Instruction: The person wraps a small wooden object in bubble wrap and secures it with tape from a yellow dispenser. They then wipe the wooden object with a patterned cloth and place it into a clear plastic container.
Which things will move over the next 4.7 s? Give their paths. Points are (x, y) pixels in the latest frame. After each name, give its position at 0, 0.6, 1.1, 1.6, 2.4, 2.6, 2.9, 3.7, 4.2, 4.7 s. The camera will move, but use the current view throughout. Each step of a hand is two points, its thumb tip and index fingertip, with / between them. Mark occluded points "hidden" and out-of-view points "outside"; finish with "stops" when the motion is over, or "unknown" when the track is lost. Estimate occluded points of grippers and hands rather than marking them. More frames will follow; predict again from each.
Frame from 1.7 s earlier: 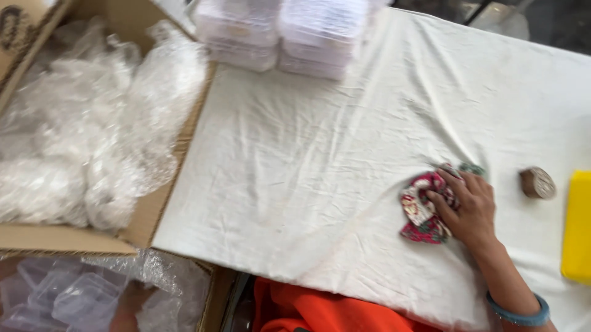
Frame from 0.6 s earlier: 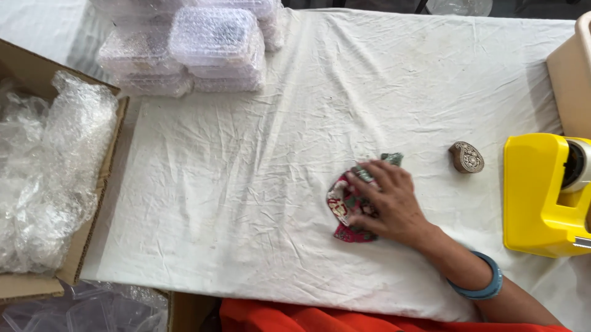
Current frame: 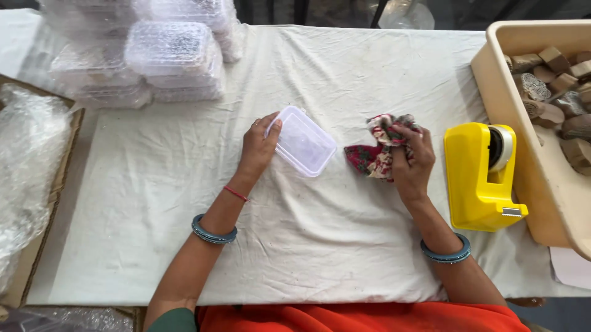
red floral patterned cloth: (382, 149) (353, 167) (357, 171) (363, 170) (366, 176) stops
clear plastic container with hinged lid: (301, 141) (305, 126) (326, 131) (330, 130) (351, 150) (349, 151) (342, 150) (325, 143) (325, 143) (308, 128)
left hand: (280, 120)/(281, 114) (307, 163)/(308, 122) (308, 161)/(317, 135) (344, 159)/(336, 121) (341, 164)/(345, 141) (343, 174)/(349, 154) (332, 164)/(333, 152) (322, 182)/(298, 113) (315, 179)/(294, 110) (286, 126)/(277, 94)
right hand: (398, 144)/(394, 126) (351, 169)/(358, 167) (368, 168)/(356, 146) (357, 162)/(359, 143) (368, 161)/(373, 147) (350, 169)/(380, 123) (342, 175)/(370, 132) (320, 178)/(312, 151) (320, 159)/(318, 152) (307, 97)/(314, 97)

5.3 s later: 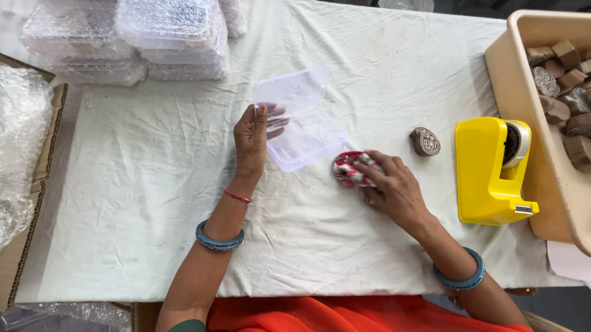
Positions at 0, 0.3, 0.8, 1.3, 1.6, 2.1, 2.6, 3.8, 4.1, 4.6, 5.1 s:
red floral patterned cloth: (356, 170) (340, 111) (315, 103) (310, 137) (305, 140) (302, 139) (310, 146) (335, 142) (319, 144) (310, 175) (286, 190)
clear plastic container with hinged lid: (299, 120) (303, 132) (303, 142) (292, 137) (295, 134) (288, 128) (291, 130) (251, 107) (266, 120) (314, 156) (248, 103)
left hand: (262, 107)/(277, 108) (268, 116)/(281, 113) (271, 124)/(287, 113) (260, 119)/(273, 103) (273, 122)/(288, 120) (264, 122)/(280, 117) (271, 123)/(279, 125) (216, 108)/(229, 105) (235, 109)/(247, 111) (287, 132)/(292, 130) (215, 115)/(224, 108)
right hand: (359, 191)/(356, 161) (354, 125)/(355, 103) (326, 114)/(320, 92) (321, 150)/(316, 138) (304, 149)/(305, 146) (316, 139)/(310, 131) (317, 153)/(316, 147) (353, 127)/(341, 117) (323, 111)/(309, 108) (303, 159)/(291, 144) (283, 154)/(273, 165)

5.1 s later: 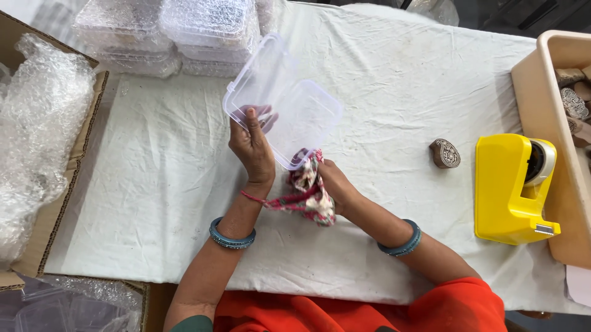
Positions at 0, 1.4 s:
red floral patterned cloth: (308, 191) (333, 158)
clear plastic container with hinged lid: (283, 103) (334, 180)
left hand: (251, 111)/(259, 106) (320, 136)/(315, 132)
right hand: (308, 157)/(296, 166) (330, 134)/(325, 132)

